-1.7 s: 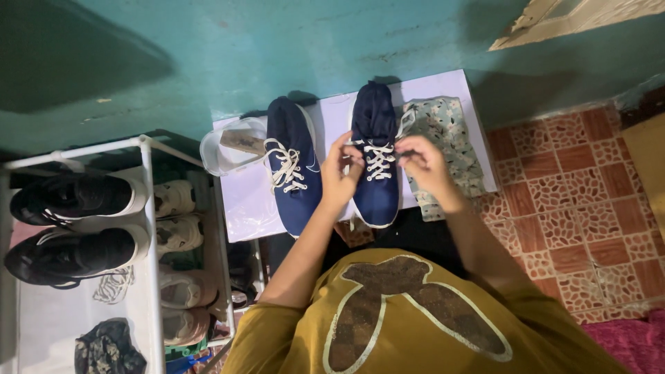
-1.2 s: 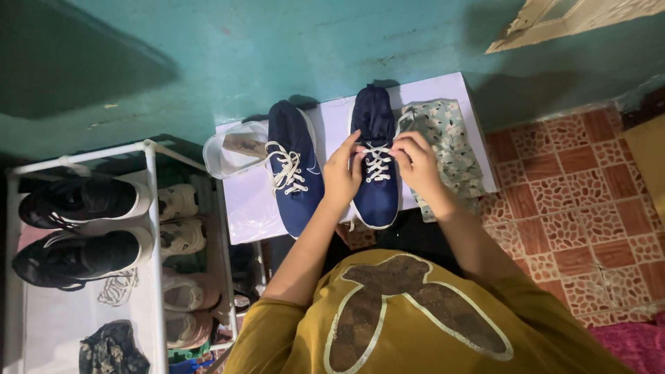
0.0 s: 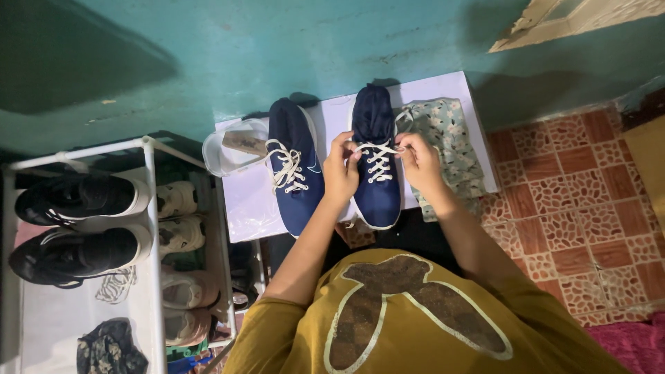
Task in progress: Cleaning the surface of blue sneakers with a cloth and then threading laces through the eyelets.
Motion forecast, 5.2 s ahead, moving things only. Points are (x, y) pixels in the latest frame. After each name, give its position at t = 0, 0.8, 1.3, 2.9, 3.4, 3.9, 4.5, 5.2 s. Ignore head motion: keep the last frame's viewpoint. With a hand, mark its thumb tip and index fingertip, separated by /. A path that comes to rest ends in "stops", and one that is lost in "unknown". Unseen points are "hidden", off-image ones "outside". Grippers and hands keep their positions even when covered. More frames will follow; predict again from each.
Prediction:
white shoelace: (378, 159) (378, 158) (376, 158) (361, 163) (369, 159) (370, 154) (370, 164) (372, 167)
left hand: (356, 153)/(352, 132) (352, 154)/(349, 153) (312, 151)/(313, 142) (245, 164)/(236, 152) (271, 167)/(259, 145) (248, 179)/(228, 159) (352, 171)/(348, 160) (347, 157)/(344, 156)
right hand: (400, 143)/(400, 147) (403, 136)/(403, 133) (432, 125)/(435, 125) (507, 70)/(492, 80) unknown

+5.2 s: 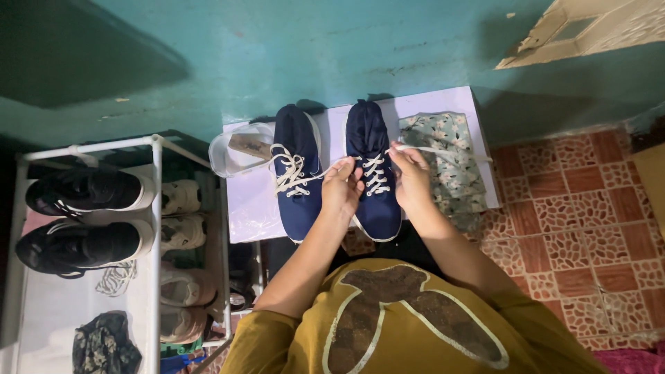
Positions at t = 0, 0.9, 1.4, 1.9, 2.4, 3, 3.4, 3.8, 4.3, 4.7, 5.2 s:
left hand: (351, 159)/(347, 158) (288, 178)/(285, 172) (245, 176)/(244, 167) (395, 123)/(400, 112) (411, 129)/(417, 128) (386, 107)/(395, 96) (393, 120)/(400, 102) (396, 131)/(415, 88) (389, 119)/(389, 121) (244, 140)/(269, 141) (227, 206)/(236, 198)
right hand: (389, 146)/(397, 142) (505, 136)/(505, 130) (592, 138)/(585, 130) (462, 111)/(437, 97) (390, 59)/(406, 77) (399, 110)/(402, 98) (404, 101)/(405, 100) (414, 106)/(412, 111) (412, 101)/(409, 103) (447, 108)/(447, 107) (478, 139)/(482, 137)

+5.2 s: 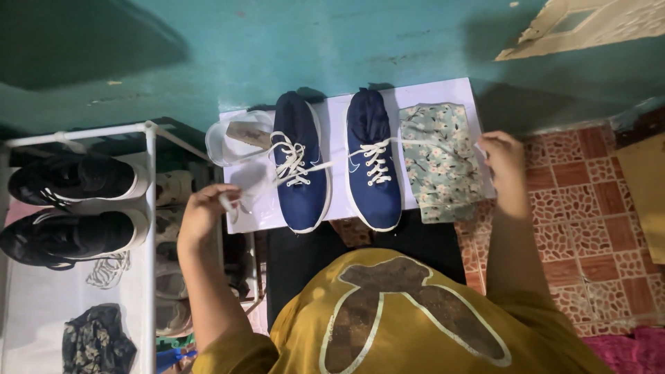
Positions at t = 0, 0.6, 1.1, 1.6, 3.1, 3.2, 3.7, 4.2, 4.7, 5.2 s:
left hand: (225, 198)/(234, 190) (362, 164)/(359, 158) (353, 153)/(349, 155) (345, 156)/(355, 157) (366, 146)/(368, 132) (366, 147)/(365, 131) (365, 144)/(369, 140) (348, 141)/(354, 146) (374, 150)/(377, 144) (375, 150)/(377, 147)
right hand: (480, 136)/(483, 134) (387, 147)/(391, 134) (399, 148)/(401, 148) (404, 147)/(401, 141) (384, 139)/(381, 122) (384, 140)/(388, 123) (384, 137)/(381, 139) (391, 134)/(384, 142) (375, 147)/(387, 126) (382, 143)/(375, 125)

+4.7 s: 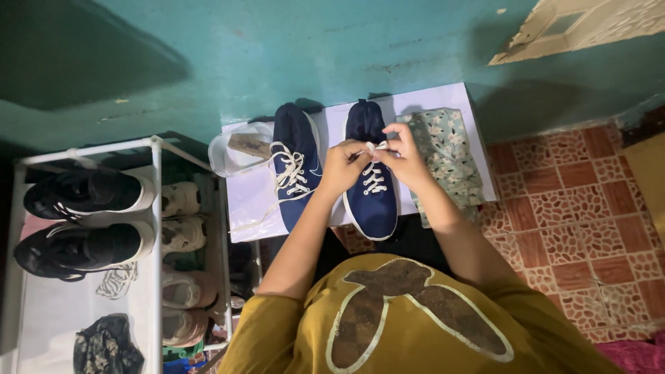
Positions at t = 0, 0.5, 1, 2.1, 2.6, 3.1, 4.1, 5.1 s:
left hand: (372, 154)/(375, 149) (372, 154)/(375, 152) (377, 152)/(374, 157) (361, 166)/(353, 169) (359, 166)/(350, 168) (357, 171)/(348, 171) (359, 178)/(352, 183) (360, 183)/(354, 184)
right hand: (373, 152)/(383, 131) (380, 148)/(372, 131) (377, 147)/(373, 138) (405, 125)/(408, 128) (420, 115)/(419, 126) (429, 114)/(434, 125) (436, 97)/(441, 108) (427, 92)/(430, 89)

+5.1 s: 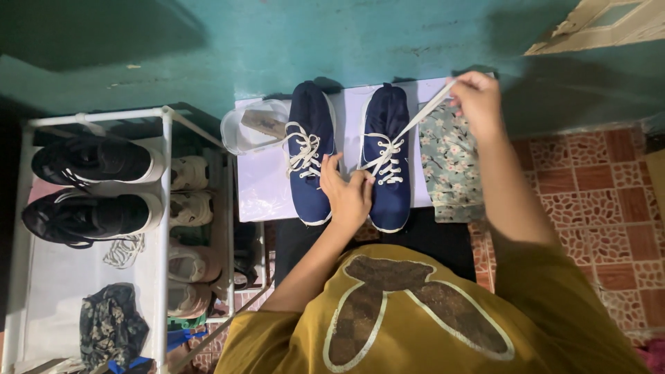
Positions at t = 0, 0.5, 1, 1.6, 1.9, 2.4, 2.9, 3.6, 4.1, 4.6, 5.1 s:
navy blue sneaker: (387, 159) (387, 159) (387, 159) (390, 158) (391, 159) (393, 159) (393, 162) (387, 153) (376, 151) (388, 101) (408, 120)
navy blue sneaker: (311, 153) (311, 153) (311, 153) (311, 153) (311, 153) (311, 153) (311, 153) (314, 145) (299, 153) (350, 183) (361, 197)
left hand: (373, 175)/(366, 176) (337, 185)/(338, 179) (365, 203)/(372, 187) (392, 122)/(388, 87) (384, 121)/(378, 93) (387, 119)/(382, 88) (382, 125)/(381, 92) (340, 140)/(311, 104) (312, 144)/(290, 139) (363, 173)/(346, 150) (378, 213)/(388, 198)
right hand: (450, 84)/(454, 81) (419, 137)/(420, 121) (400, 130)/(390, 120) (393, 120)/(393, 82) (393, 116)/(398, 83) (392, 115)/(404, 91) (395, 109)/(400, 89) (389, 104)/(370, 86) (391, 97)/(384, 82) (394, 94)/(387, 78) (461, 135)/(469, 125)

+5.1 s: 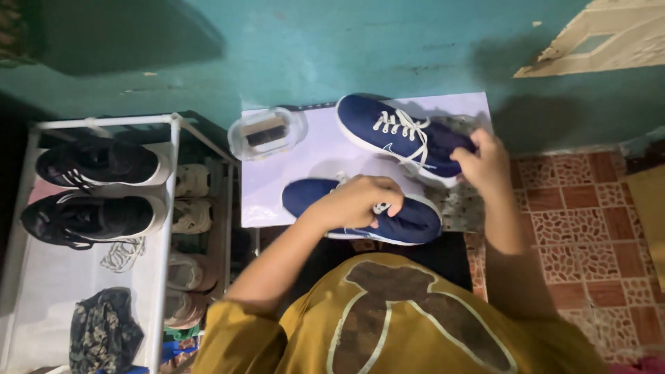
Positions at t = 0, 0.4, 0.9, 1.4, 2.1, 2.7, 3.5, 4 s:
navy blue sneaker: (405, 137) (394, 154) (395, 157) (389, 167) stops
navy blue sneaker: (361, 210) (350, 169) (350, 165) (338, 169) stops
green floral cloth: (462, 192) (462, 192) (462, 192) (475, 172) (511, 136) (375, 135) (349, 132) (425, 148)
left hand: (375, 226)/(385, 212) (372, 189)/(363, 195) (356, 196)/(337, 170) (385, 224)/(384, 199) (396, 209)/(374, 187) (391, 196)/(376, 190) (364, 220)/(324, 170) (358, 154)/(369, 146)
right hand: (455, 153)/(463, 144) (414, 194)/(428, 178) (399, 194)/(417, 170) (425, 160)/(453, 141) (480, 131)/(481, 124) (358, 147)/(356, 135) (358, 131)/(346, 127) (435, 134)/(439, 127)

